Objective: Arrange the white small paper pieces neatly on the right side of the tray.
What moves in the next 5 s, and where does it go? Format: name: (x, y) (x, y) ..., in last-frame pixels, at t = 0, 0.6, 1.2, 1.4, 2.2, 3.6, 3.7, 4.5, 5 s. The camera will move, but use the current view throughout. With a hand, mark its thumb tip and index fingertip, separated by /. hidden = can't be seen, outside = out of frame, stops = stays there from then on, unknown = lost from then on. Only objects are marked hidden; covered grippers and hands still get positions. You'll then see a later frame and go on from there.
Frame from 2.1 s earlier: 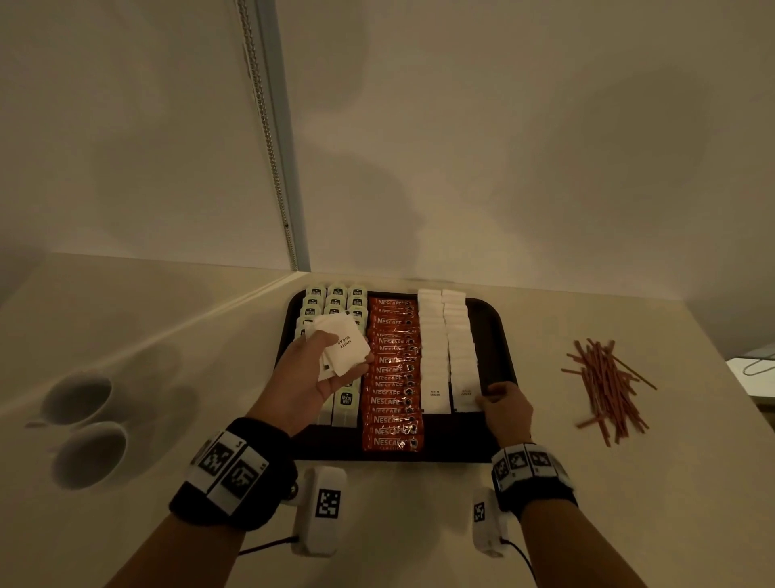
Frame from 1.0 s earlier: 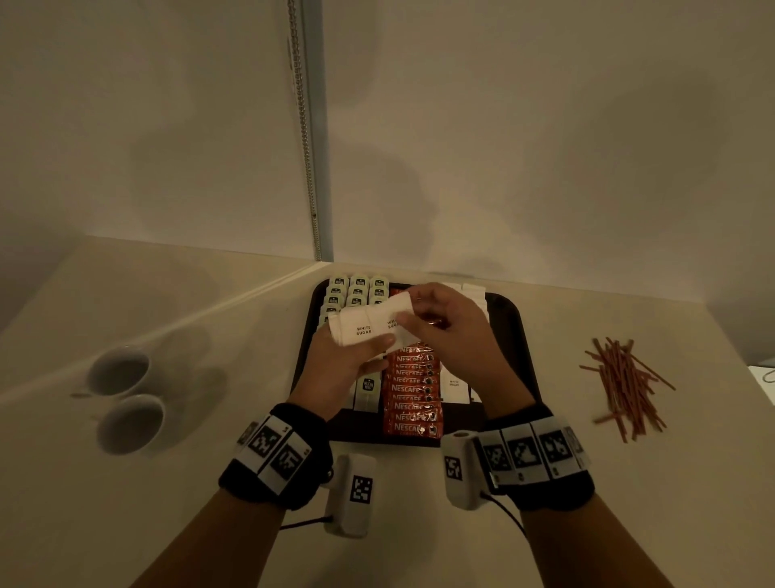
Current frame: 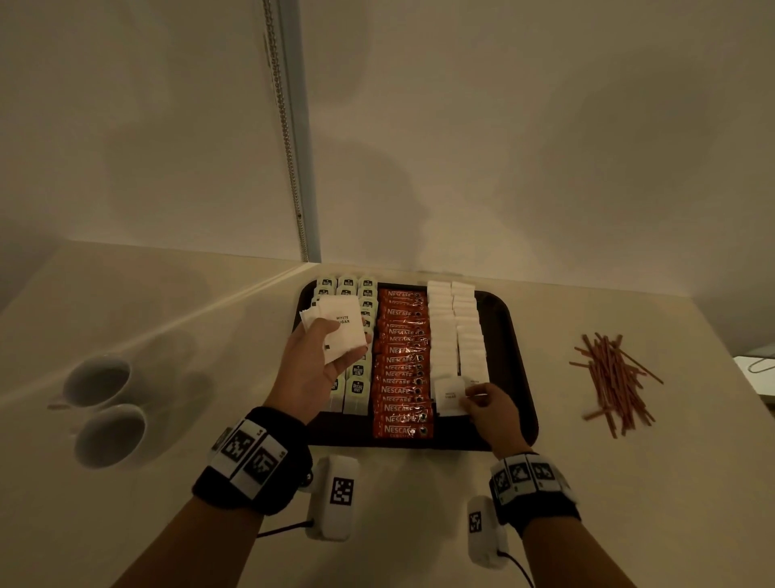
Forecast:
white sugar packet: hidden hidden (443, 326) (480, 360) (476, 395) hidden hidden hidden hidden
white sugar packet: hidden hidden hidden hidden hidden (381, 320) (385, 321) (448, 406) (445, 409)
left hand: (338, 322)/(340, 303) (352, 319)/(346, 303) (343, 322)/(355, 309) (334, 323)/(350, 310) (347, 326)/(352, 312) (367, 322)/(352, 304) (368, 321)/(355, 305) (331, 311)/(351, 309) (347, 317)/(355, 307)
right hand: (461, 400)/(465, 395) (415, 339)/(415, 340) (455, 327)/(446, 320) (490, 358)/(488, 354) (479, 386)/(494, 383) (395, 327)/(389, 320) (398, 325)/(393, 324) (457, 408)/(464, 400) (434, 363)/(442, 366)

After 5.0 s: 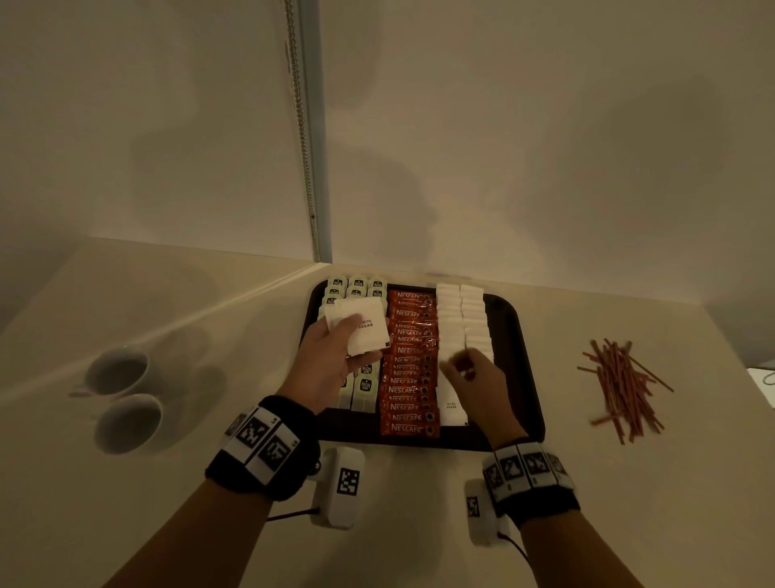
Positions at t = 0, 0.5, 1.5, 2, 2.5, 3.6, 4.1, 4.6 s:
stack of white sugar packets: (360, 325) (353, 325) (359, 328) (349, 325) (338, 336) hidden hidden hidden
white sugar packet: hidden (401, 322) (484, 411) (484, 414) (485, 419) (485, 419) (485, 419) hidden
white sugar packet: hidden hidden hidden (391, 322) (462, 395) (453, 418) stops
white sugar packet: hidden hidden hidden hidden hidden (398, 328) (440, 335) (487, 421)
left hand: (358, 314)/(366, 305) (354, 312)/(362, 305) (358, 322)/(370, 309) (375, 322)/(370, 308) (331, 325)/(342, 316) (386, 308)/(391, 306) (407, 340)/(407, 324) (240, 447)/(257, 441)
right hand: (441, 363)/(449, 366) (411, 325)/(409, 317) (491, 408)/(506, 403) (396, 323)/(398, 318) (472, 393)/(476, 384) (407, 330)/(411, 339) (456, 340)/(451, 340) (500, 421)/(504, 415)

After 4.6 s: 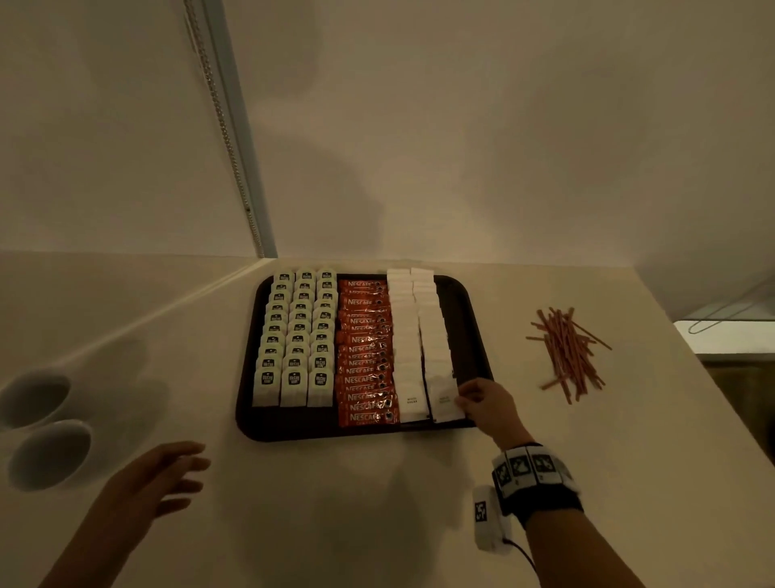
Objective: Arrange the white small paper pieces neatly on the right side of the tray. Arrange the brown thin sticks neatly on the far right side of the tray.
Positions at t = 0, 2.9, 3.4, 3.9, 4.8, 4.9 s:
large bunch of brown stir sticks: (567, 352) hidden hidden hidden (605, 226) (598, 213)

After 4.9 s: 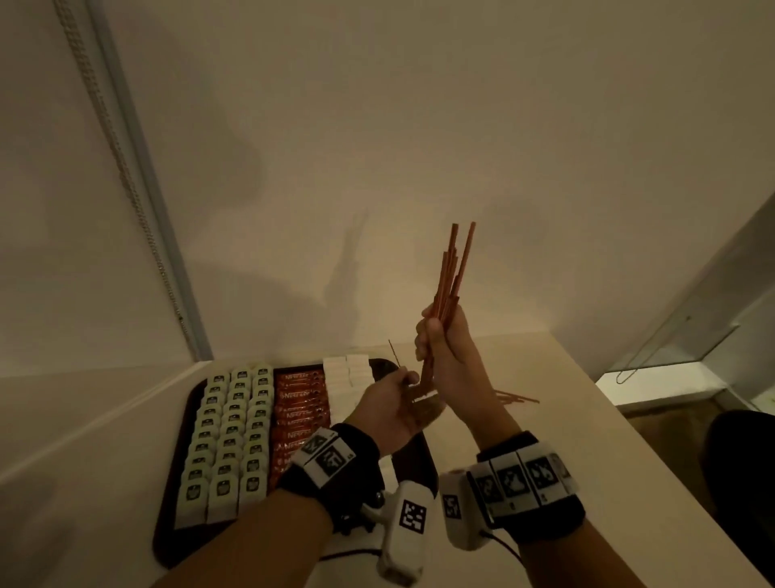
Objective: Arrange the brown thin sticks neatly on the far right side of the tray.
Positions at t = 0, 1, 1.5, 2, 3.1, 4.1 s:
large bunch of brown stir sticks: (443, 306) (326, 378) (314, 430) (297, 462) (323, 416) hidden
left hand: (405, 370)/(421, 381) (342, 369)/(364, 380) (337, 415)/(335, 434) (318, 420)/(336, 412) (330, 411)/(342, 426) unknown
right hand: (432, 319)/(420, 317) (328, 406)/(316, 372) (296, 369)/(293, 348) (293, 534)/(266, 409) (313, 369)/(294, 387) unknown

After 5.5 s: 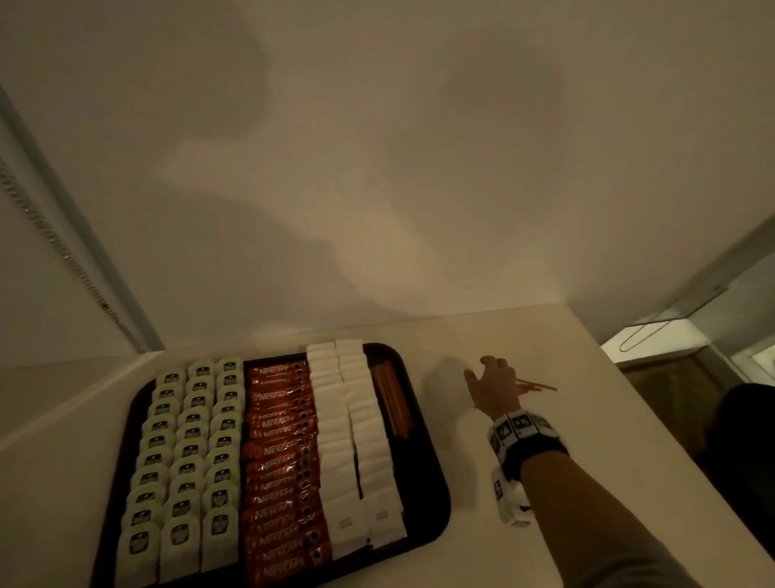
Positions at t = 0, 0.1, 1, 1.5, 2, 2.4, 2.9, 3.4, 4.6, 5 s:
small bunch of brown stir sticks: (523, 388) hidden hidden hidden hidden (376, 394) (353, 413) (327, 374) (331, 418) (308, 415)
single brown stir stick: hidden hidden hidden hidden (566, 524) hidden hidden hidden (487, 477) (439, 434)

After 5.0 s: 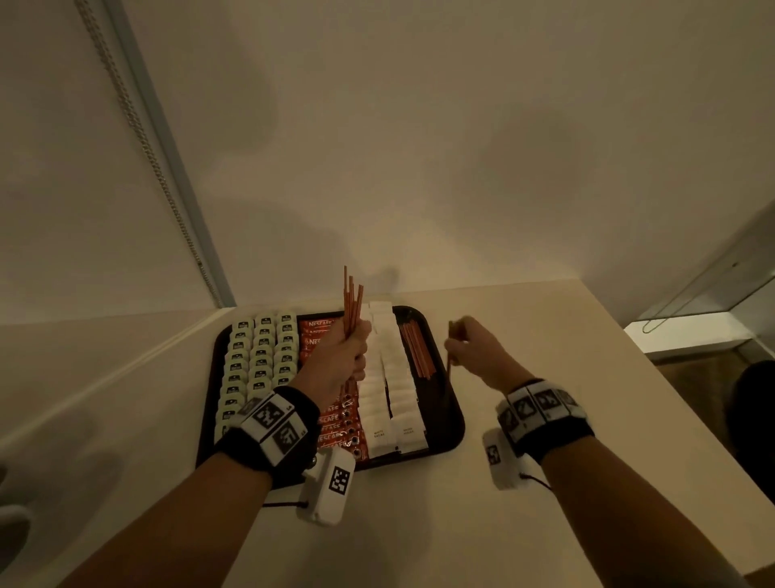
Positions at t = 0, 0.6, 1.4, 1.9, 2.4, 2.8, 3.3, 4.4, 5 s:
small bunch of brown stir sticks: (351, 327) (325, 359) (322, 375) (322, 362) (330, 351) (409, 344) hidden hidden (418, 351)
left hand: (368, 325)/(371, 331) (336, 359)/(346, 370) (335, 355)/(339, 364) (334, 343)/(353, 351) (339, 344)/(356, 355) (207, 452)/(225, 449) unknown
right hand: (446, 345)/(449, 339) (296, 355)/(301, 294) (317, 437)/(291, 334) (326, 426)/(297, 321) (321, 322)/(305, 333) (401, 325)/(402, 325) unknown

